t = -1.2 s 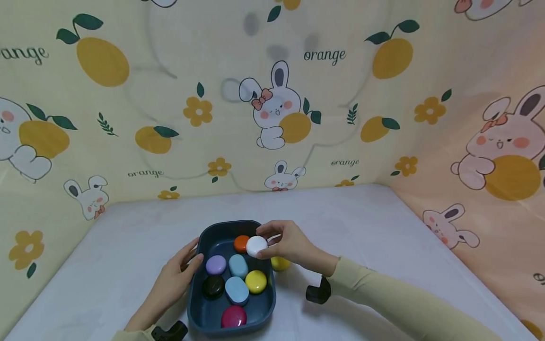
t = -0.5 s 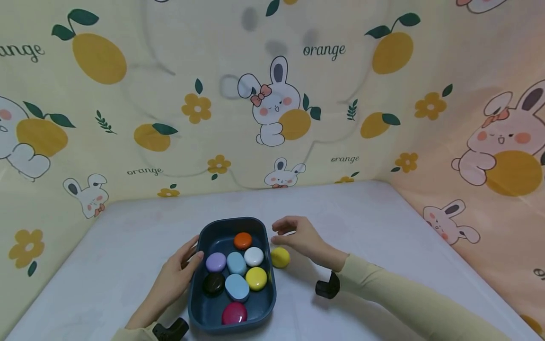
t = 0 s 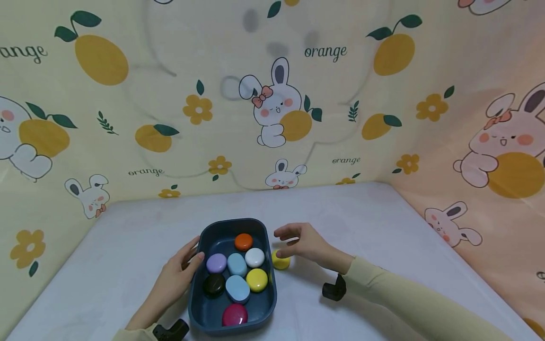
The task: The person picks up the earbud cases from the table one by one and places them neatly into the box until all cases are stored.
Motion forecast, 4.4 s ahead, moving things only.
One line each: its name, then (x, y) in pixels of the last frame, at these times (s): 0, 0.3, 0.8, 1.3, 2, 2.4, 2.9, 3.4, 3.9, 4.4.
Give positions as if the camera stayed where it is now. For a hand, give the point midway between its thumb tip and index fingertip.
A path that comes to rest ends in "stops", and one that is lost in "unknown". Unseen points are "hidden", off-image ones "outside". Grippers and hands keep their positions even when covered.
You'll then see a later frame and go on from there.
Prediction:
yellow round earbud case: (280, 260) (280, 260) (281, 259) (280, 258) (282, 256) (280, 246) (279, 227) (263, 228) (247, 238) (240, 250)
right hand: (280, 243) (280, 248) (280, 253) (278, 257) (281, 255) (281, 245) (278, 227) (262, 229) (247, 237) (245, 234)

